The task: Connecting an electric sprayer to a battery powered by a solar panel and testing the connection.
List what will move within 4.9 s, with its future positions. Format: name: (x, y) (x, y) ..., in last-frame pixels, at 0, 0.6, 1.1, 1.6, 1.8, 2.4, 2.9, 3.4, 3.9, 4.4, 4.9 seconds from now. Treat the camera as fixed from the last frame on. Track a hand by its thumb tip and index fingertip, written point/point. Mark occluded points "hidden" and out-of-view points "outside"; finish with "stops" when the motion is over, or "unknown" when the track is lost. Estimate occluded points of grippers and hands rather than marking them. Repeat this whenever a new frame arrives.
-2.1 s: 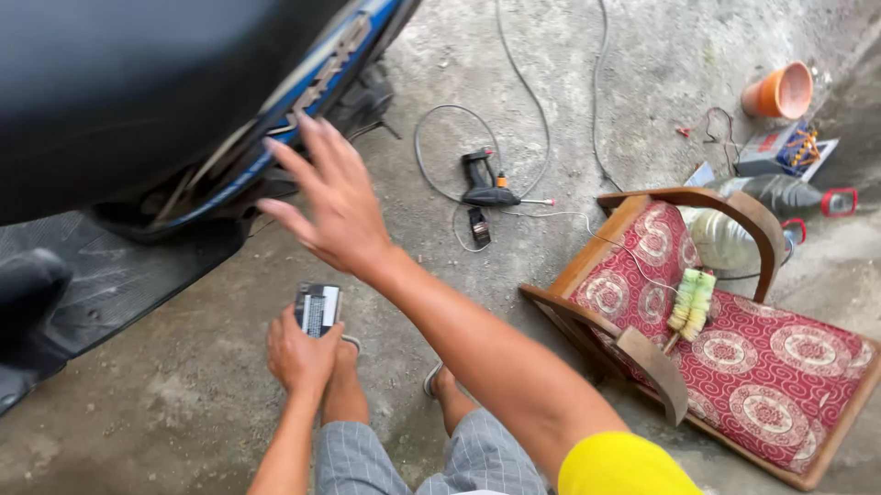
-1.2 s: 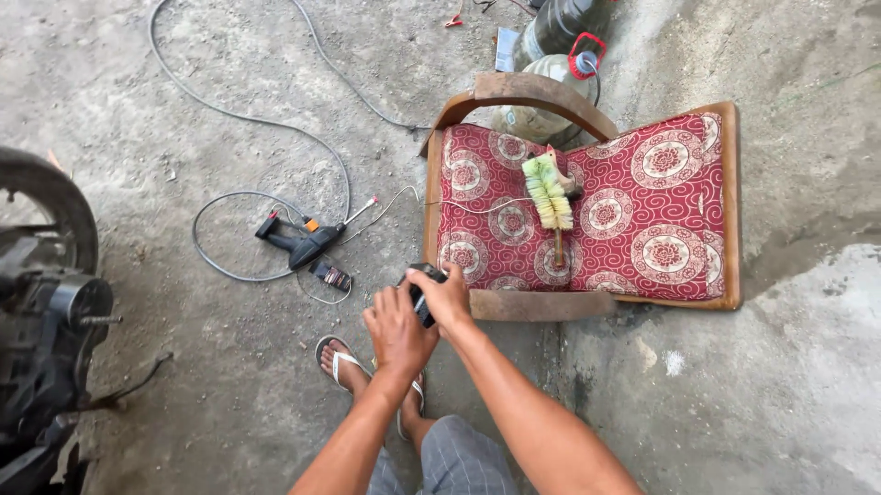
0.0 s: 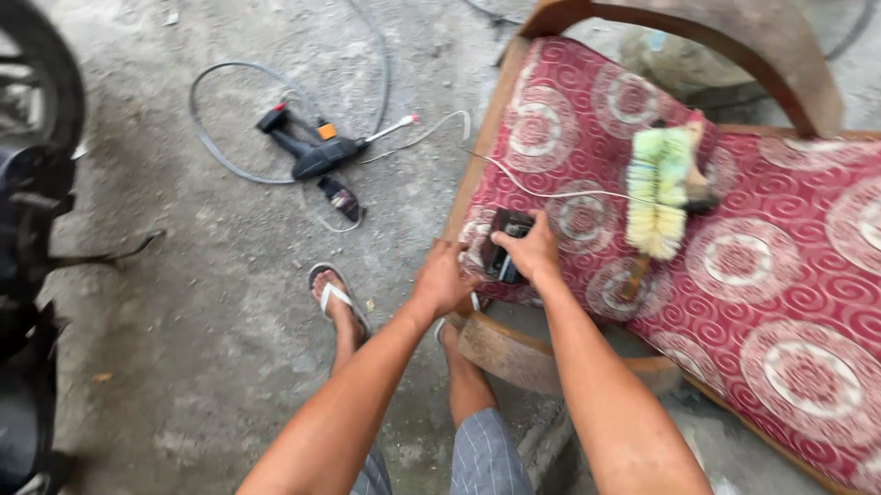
small black battery with white label: (511, 245) (428, 243) (394, 283) (326, 319) (280, 337) (204, 380) (196, 367) (202, 347) (196, 350) (190, 352) (188, 344)
thin wire with red and black alligator clips: (498, 165) (498, 165) (535, 182) (548, 175) (402, 242) (229, 306) (237, 304) (259, 302) (270, 310) (264, 299) (265, 295)
left hand: (479, 279)/(463, 243) (435, 279)/(404, 233) (419, 306)/(376, 268) (345, 339)/(299, 313) (298, 362)/(248, 334) (224, 400)/(184, 388) (213, 380)/(182, 377) (220, 358)/(196, 355) (178, 357)/(189, 355) (207, 350)/(205, 345) (194, 354)/(184, 353)
right hand: (495, 237)/(531, 215) (409, 230)/(440, 224) (658, 168)/(631, 184) (680, 116)/(648, 89) (383, 220)/(349, 202) (162, 360)/(185, 355) (167, 366)/(187, 363) (162, 345)/(174, 349) (178, 354)/(186, 356) (170, 327)/(179, 326) (175, 332)/(186, 321)

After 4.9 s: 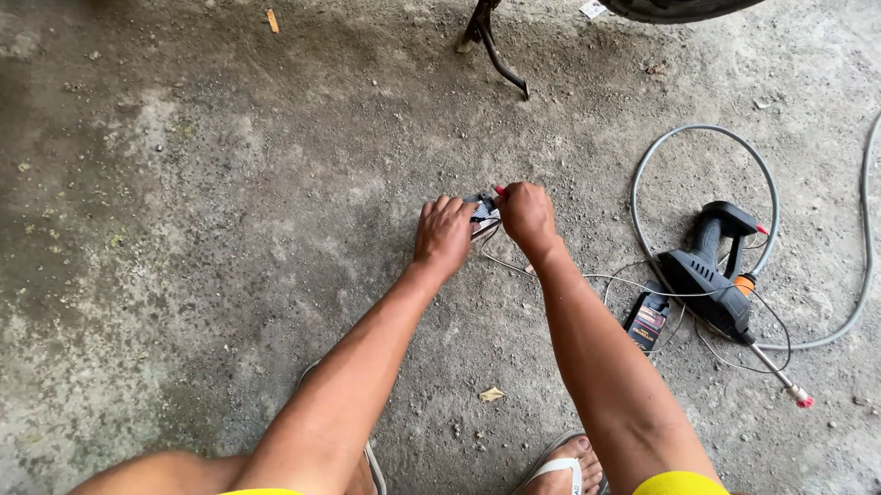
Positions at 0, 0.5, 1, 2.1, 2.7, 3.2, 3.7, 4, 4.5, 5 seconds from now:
small black battery with white label: (482, 210) (482, 207) (490, 215) (466, 224) (462, 222) (456, 226) (501, 212) (497, 218) (493, 232) (493, 232)
thin wire with red and black alligator clips: (502, 263) (513, 260) (535, 259) (532, 256) (617, 264) (614, 268) (603, 273) (567, 281) (558, 244) (558, 244)
left hand: (476, 223)/(472, 208) (478, 221)/(478, 214) (477, 212)/(479, 201) (463, 240)/(444, 192) (478, 247)/(448, 189) (476, 250)/(445, 189) (474, 244)/(448, 188) (461, 244)/(458, 211) (501, 245)/(480, 199) (556, 252)/(554, 212)
right hand: (494, 193)/(506, 203) (502, 195)/(513, 208) (501, 192)/(515, 200) (465, 209)/(470, 205) (463, 210)/(474, 212) (453, 214)/(473, 217) (459, 225)/(464, 232) (444, 227)/(447, 221) (700, 257)/(710, 263) (676, 244)/(704, 253)

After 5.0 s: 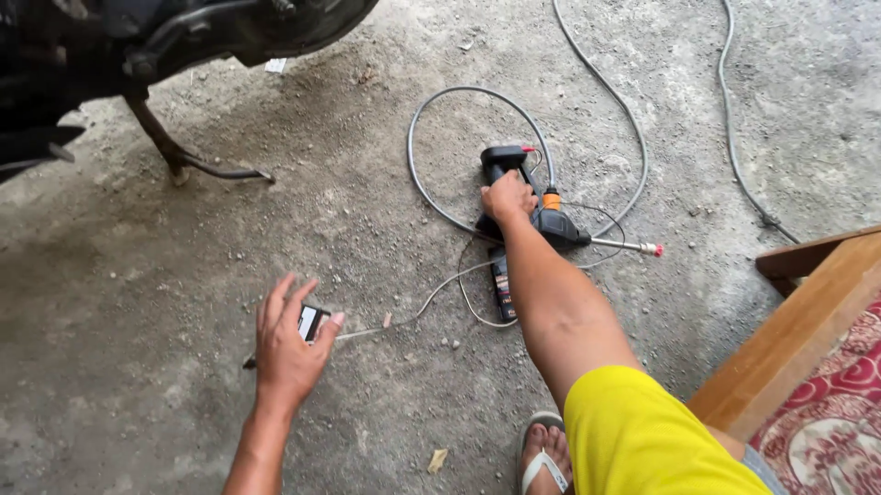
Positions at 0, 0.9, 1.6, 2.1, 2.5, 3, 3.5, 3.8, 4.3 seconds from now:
black electric sprayer gun: (530, 213) outside hidden hidden hidden hidden hidden outside outside
long grey hose: (622, 103) outside hidden hidden hidden hidden (800, 81) (857, 92) outside
left hand: (338, 316)/(308, 281) outside unknown
right hand: (481, 189)/(509, 177) outside unknown

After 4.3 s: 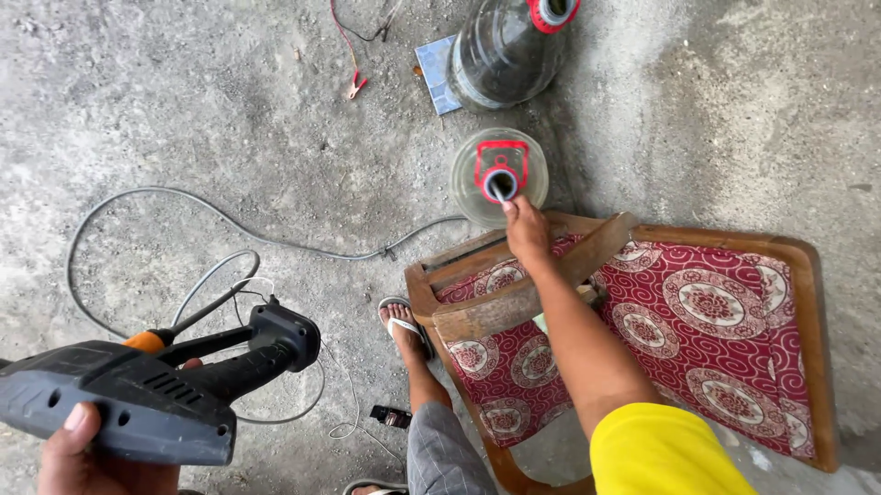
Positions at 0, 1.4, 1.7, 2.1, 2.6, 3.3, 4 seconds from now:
black electric sprayer gun: (131, 396) outside outside outside outside outside outside
thin wire with red and black alligator clips: (344, 429) (344, 429) (344, 429) (344, 429) (344, 429) outside outside
long grey hose: (241, 228) outside outside outside outside outside outside
clear plastic water jug with red handle: (498, 177) outside hidden hidden hidden hidden hidden
left hand: (82, 405)/(108, 356) outside outside outside outside outside outside
right hand: (507, 201)/(511, 209) outside outside outside outside outside outside

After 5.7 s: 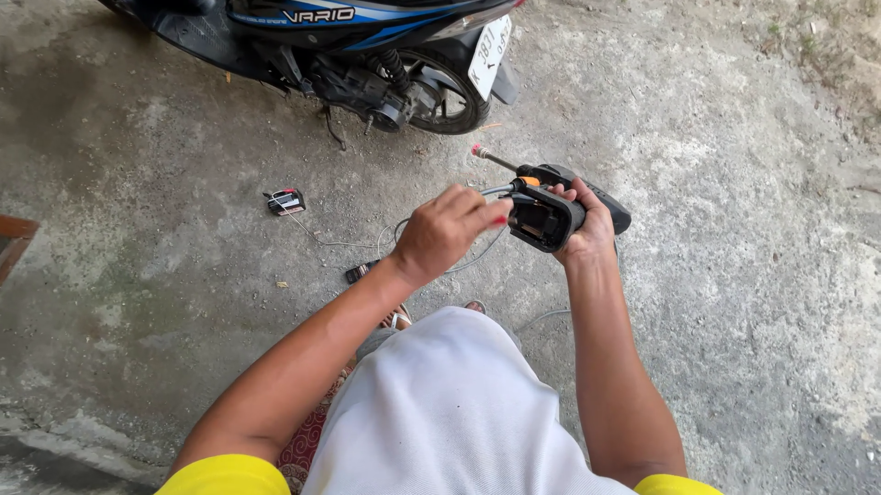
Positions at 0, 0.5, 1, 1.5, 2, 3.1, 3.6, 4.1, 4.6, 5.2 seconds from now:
black electric sprayer gun: (567, 209) (566, 211) (567, 203) (576, 188) (584, 179) (378, 164) (158, 241) (158, 235) (197, 239) (199, 231)
thin wire with red and black alligator clips: (372, 245) (373, 238) (371, 239) (336, 235) (330, 236) (272, 262) (272, 262) (272, 262) (272, 262) (277, 200)
long grey hose: (548, 315) (547, 315) (546, 312) (528, 308) (538, 311) (518, 235) (468, 211) (314, 188) (312, 173) (318, 179)
left hand: (492, 218)/(504, 193) (495, 231)/(505, 221) (490, 231)/(496, 228) (490, 226)/(494, 223) (495, 229)/(501, 223) (375, 225)/(348, 173) (175, 249)/(181, 243) (193, 233)/(184, 237) (228, 234)/(213, 236) (226, 225)/(212, 228)
right hand: (578, 180)/(561, 186) (577, 182)/(559, 189) (575, 172)/(560, 185) (591, 164)/(565, 176) (593, 153)/(571, 164) (379, 208)/(373, 204) (233, 310)/(193, 254) (333, 136)/(334, 128) (261, 138)/(254, 135) (261, 142)/(256, 140)

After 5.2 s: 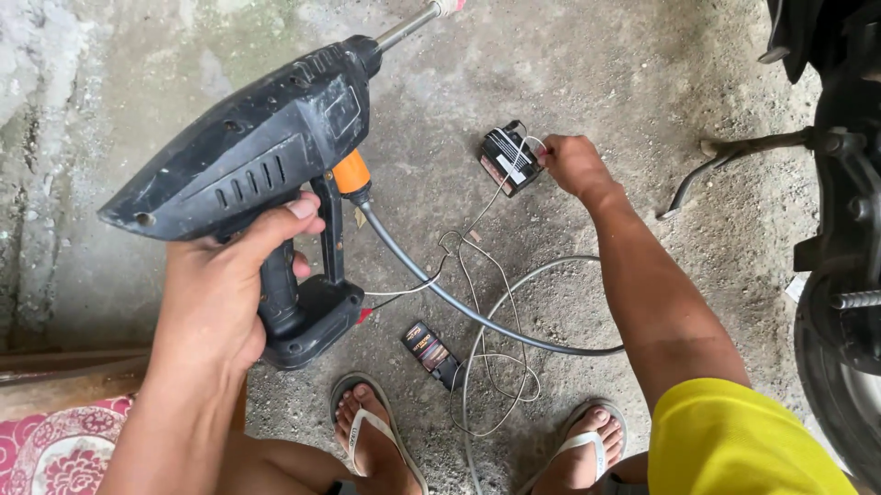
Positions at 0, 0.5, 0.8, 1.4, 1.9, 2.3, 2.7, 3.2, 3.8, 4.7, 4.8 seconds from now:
black electric sprayer gun: (262, 162) (267, 163) (269, 164) (272, 162) (261, 166) (261, 154) (260, 153) (303, 129) (448, 35) (300, 92) (304, 92)
thin wire with red and black alligator clips: (454, 241) (451, 249) (450, 253) (452, 254) (453, 249) (450, 244) (461, 246) (485, 245) (590, 244) (501, 221) (499, 223)
long grey hose: (530, 341) (530, 350) (527, 351) (527, 357) (523, 353) (520, 341) (527, 350) (531, 370) (606, 357) (570, 337) (569, 339)
left hand: (308, 206)/(292, 183) (317, 209)/(300, 188) (316, 209)/(303, 189) (317, 210)/(302, 188) (305, 214)/(294, 197) (313, 206)/(299, 189) (302, 198)/(290, 181) (337, 183)/(326, 163) (474, 101)/(461, 85) (345, 148)/(333, 130) (347, 148)/(336, 131)
right hand: (543, 162)/(541, 155) (544, 166)/(542, 164) (545, 164)/(543, 164) (553, 162)/(553, 164) (535, 152)/(543, 159) (535, 148)/(545, 154) (542, 163)/(545, 143) (562, 144)/(569, 145) (625, 112)/(641, 89) (583, 108)/(588, 112) (578, 110)/(583, 109)

